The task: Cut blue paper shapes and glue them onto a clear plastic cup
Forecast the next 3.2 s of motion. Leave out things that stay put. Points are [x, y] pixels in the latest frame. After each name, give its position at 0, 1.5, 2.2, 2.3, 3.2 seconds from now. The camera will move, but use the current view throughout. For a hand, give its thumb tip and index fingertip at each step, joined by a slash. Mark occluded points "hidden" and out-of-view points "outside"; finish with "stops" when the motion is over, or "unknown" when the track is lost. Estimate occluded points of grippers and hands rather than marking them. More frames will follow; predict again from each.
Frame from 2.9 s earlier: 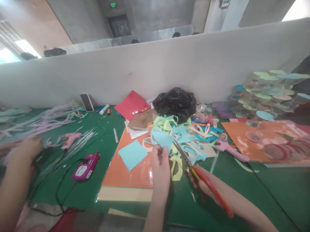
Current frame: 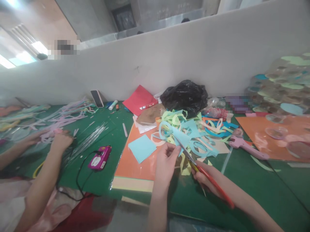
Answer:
light blue paper shape: [181, 139] [182, 144] [184, 145] [184, 145] [182, 148]
left hand: [179, 145]/[177, 152] [181, 149]/[180, 157] [182, 148]/[179, 158] [181, 148]/[179, 158] [178, 147]/[180, 149]

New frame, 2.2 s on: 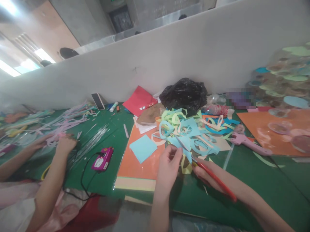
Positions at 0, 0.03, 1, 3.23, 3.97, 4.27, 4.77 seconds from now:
light blue paper shape: [183, 144] [183, 144] [182, 147] [182, 151] [180, 150] [178, 151] [177, 153]
red and yellow scissors: [198, 164] [198, 164] hidden [208, 147] [207, 144] stops
clear plastic cup: [220, 100] [220, 100] [220, 100] [220, 100] [220, 100] [220, 100] [212, 100]
left hand: [181, 148]/[179, 157] [181, 148]/[179, 157] [177, 146]/[180, 148] [181, 156]/[180, 144] [176, 152]/[177, 144] [174, 151]/[176, 146] [172, 153]/[173, 149]

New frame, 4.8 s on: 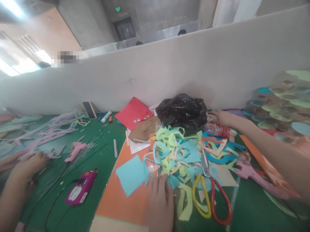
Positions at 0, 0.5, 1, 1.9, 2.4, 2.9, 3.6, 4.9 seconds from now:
clear plastic cup: [212, 117] [219, 115] [201, 205] [203, 213] [208, 201] [209, 195] stops
pink hot glue gun: [250, 173] [250, 173] [250, 173] [250, 173] hidden hidden outside outside
left hand: [167, 185]/[169, 178] [162, 186]/[165, 179] [201, 219]/[191, 190] [204, 222]/[195, 199] [212, 211]/[203, 189] [215, 203]/[205, 185] stops
right hand: [210, 118]/[209, 114] [215, 113]/[220, 110] [208, 215]/[203, 194] [261, 179]/[257, 169] unknown

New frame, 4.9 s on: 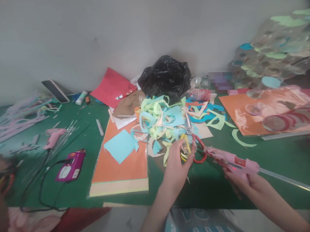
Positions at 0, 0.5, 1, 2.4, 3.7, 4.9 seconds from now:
pink hot glue gun: [235, 163] [230, 156] [222, 150] [222, 150] [217, 151] [217, 151]
left hand: [193, 152]/[186, 142] [192, 153]/[183, 140] [193, 153]/[184, 140] [191, 154]/[183, 143] [191, 154]/[179, 142] [190, 154]/[179, 142]
right hand: [224, 172]/[235, 193] [218, 163]/[225, 179] [214, 159]/[224, 177] [213, 160]/[224, 177] [208, 162]/[222, 179] [209, 161]/[225, 180]

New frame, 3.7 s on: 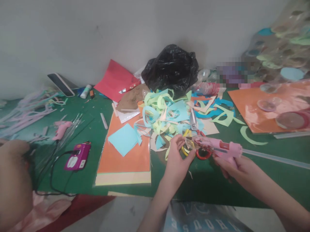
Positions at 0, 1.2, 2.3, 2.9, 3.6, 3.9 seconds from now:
pink hot glue gun: [223, 148] [224, 148] [238, 158] [234, 156] [244, 164] [242, 164]
right hand: [212, 158]/[226, 176] [213, 158]/[229, 177] [227, 167]/[233, 185] [223, 166]/[232, 186] [229, 174]/[239, 192] [230, 172]/[240, 193]

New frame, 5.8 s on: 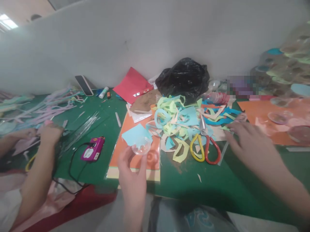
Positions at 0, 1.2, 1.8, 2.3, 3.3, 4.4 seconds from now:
light blue paper shape: [169, 143] [202, 136] [205, 141] [199, 143] [201, 145] [190, 145]
clear plastic cup: [141, 145] [174, 142] [178, 143] [178, 143] [180, 144] [181, 146]
left hand: [145, 153]/[131, 147] [174, 149]/[165, 141] [178, 147]/[170, 139] [178, 147]/[170, 139] [187, 152]/[177, 140] [191, 153]/[178, 138]
right hand: [211, 135]/[213, 130] [196, 130]/[198, 132] [201, 132]/[196, 131] [199, 132]/[200, 136] [198, 120]/[200, 126] [188, 127]/[187, 131]

